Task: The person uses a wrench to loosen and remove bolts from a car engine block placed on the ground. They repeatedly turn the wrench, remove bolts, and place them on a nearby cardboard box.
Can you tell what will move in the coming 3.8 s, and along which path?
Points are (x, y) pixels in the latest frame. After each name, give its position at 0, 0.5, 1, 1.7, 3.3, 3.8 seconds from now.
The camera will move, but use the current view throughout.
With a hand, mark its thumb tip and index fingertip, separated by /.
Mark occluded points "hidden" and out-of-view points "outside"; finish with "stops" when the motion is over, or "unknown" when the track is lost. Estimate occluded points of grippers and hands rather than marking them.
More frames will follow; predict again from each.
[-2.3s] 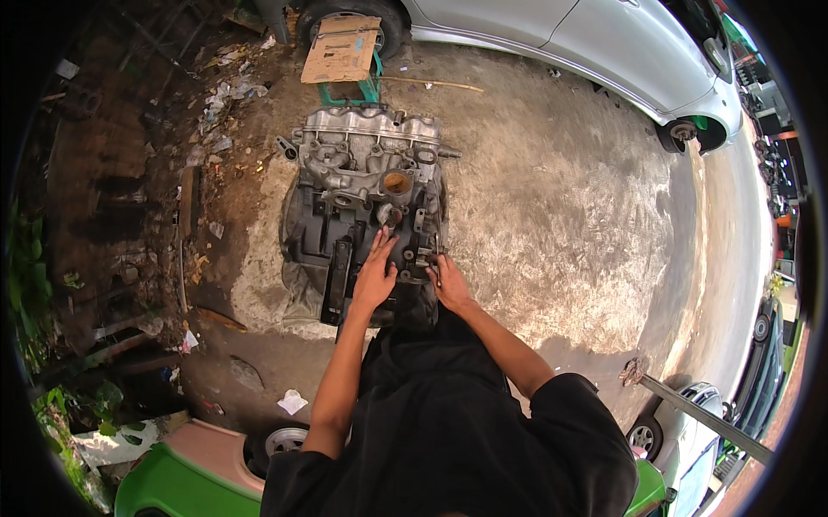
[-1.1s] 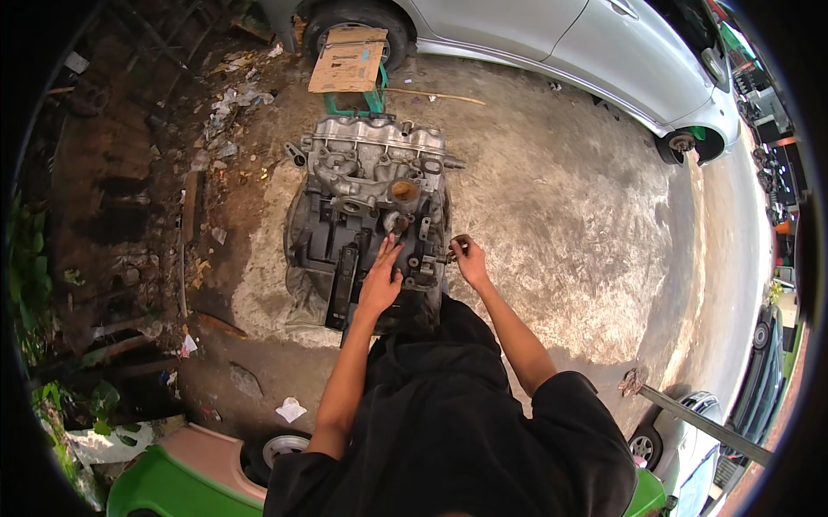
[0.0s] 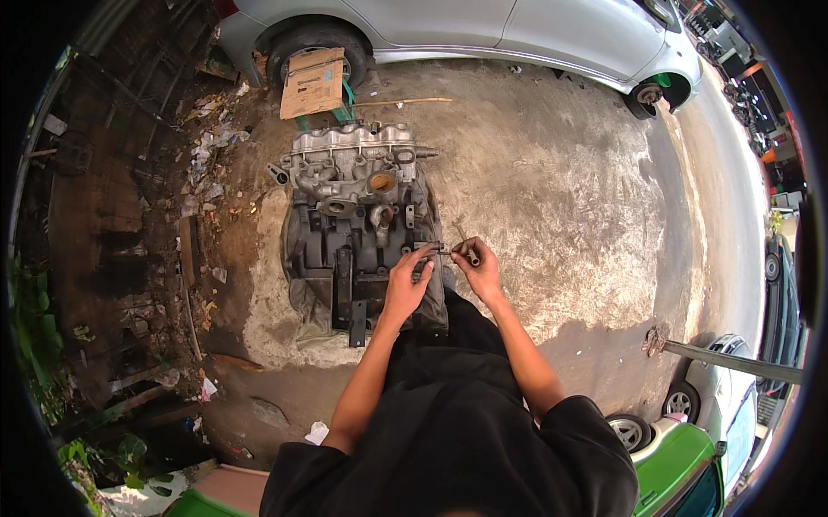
metal combination wrench: (472, 256) (501, 264) (536, 226) (525, 132) (356, 29) (318, 60)
small dark bolt: (442, 252) (476, 266) (523, 250) (477, 134) (320, 68) (306, 99)
left hand: (430, 264)/(430, 246) (472, 271)/(469, 262) (522, 257)/(519, 252) (482, 138)/(478, 137) (324, 63)/(323, 68) (306, 95)/(307, 100)
right hand: (451, 256)/(461, 252) (482, 267)/(490, 262) (531, 244)/(534, 238) (530, 123)/(524, 134) (352, 25)/(353, 33) (314, 60)/(316, 66)

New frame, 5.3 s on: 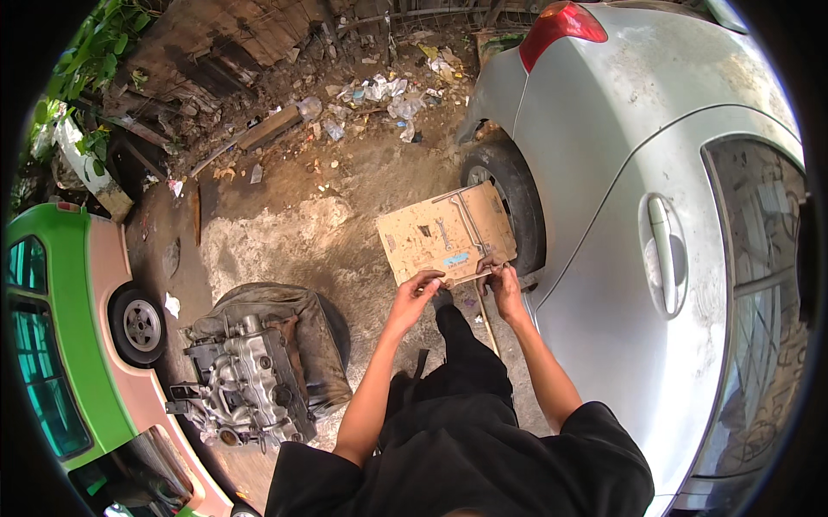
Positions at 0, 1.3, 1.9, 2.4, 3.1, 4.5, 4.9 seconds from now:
metal combination wrench: (474, 277) (338, 489) (291, 480) (266, 482) (287, 434) hidden hidden
left hand: (438, 281)/(444, 276) (328, 484)/(330, 480) (248, 460)/(252, 459) (222, 443)/(227, 444) (246, 432)/(256, 435) (259, 434)/(267, 436) (259, 438)/(266, 437)
right hand: (495, 266)/(479, 273) (343, 493)/(347, 490) (292, 484)/(289, 484) (265, 484)/(269, 483) (285, 432)/(290, 425) (294, 416)/(293, 414) (295, 413)/(295, 411)

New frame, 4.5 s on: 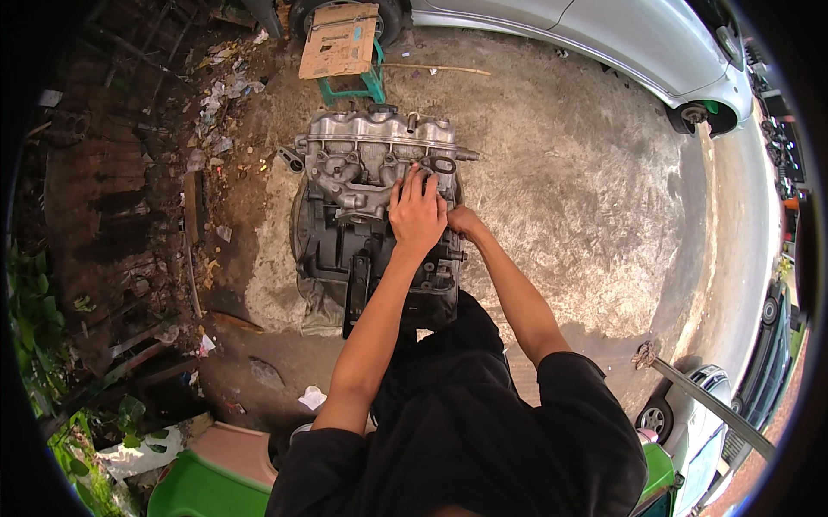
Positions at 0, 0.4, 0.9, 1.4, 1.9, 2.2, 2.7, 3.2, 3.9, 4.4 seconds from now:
metal combination wrench: hidden hidden hidden (452, 231) (468, 219) (464, 225) (459, 228) (456, 221) (454, 237) (456, 241)
left hand: (434, 193)/(435, 176) (435, 189)/(435, 174) (435, 190)/(432, 172) (434, 190)/(429, 174) (436, 190)/(431, 173) (437, 190)/(432, 172) (428, 255)/(429, 241) (431, 264)/(430, 245) (418, 232)/(389, 218) (418, 234)/(389, 220)
right hand: (451, 221)/(449, 225) (446, 215)/(446, 221) (446, 214)/(444, 219) (452, 220)/(453, 223) (470, 213)/(467, 212) (458, 233)/(453, 221) (454, 223)/(451, 226) (455, 217)/(454, 221) (443, 213)/(441, 228) (444, 224)/(440, 231)

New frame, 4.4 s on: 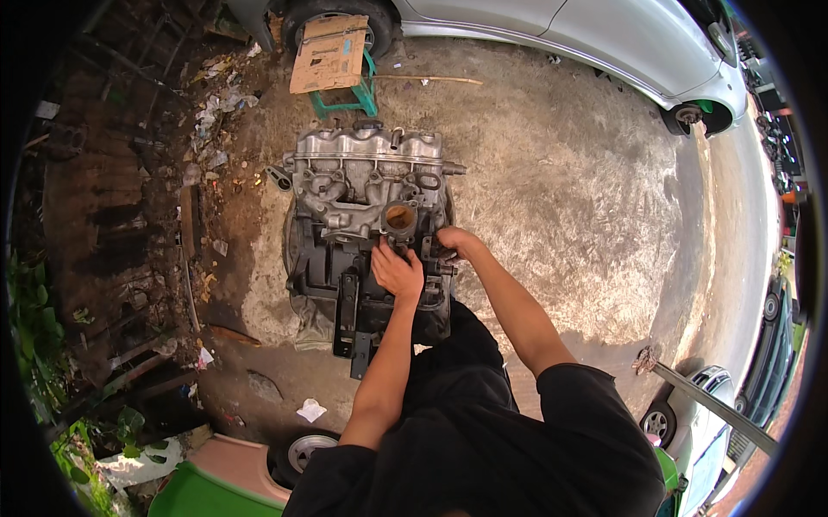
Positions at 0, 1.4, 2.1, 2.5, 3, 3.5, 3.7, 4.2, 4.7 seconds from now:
metal combination wrench: (448, 255) (444, 249) (446, 253) (452, 236) (464, 228) (463, 226) stops
right hand: (435, 238)/(431, 245) (439, 239)/(446, 241) (439, 251)/(439, 254) (450, 229)/(444, 237) (458, 227)/(459, 242) (457, 233)/(449, 241) (457, 234)/(449, 243) (461, 225)/(455, 242) (462, 216)/(450, 226)

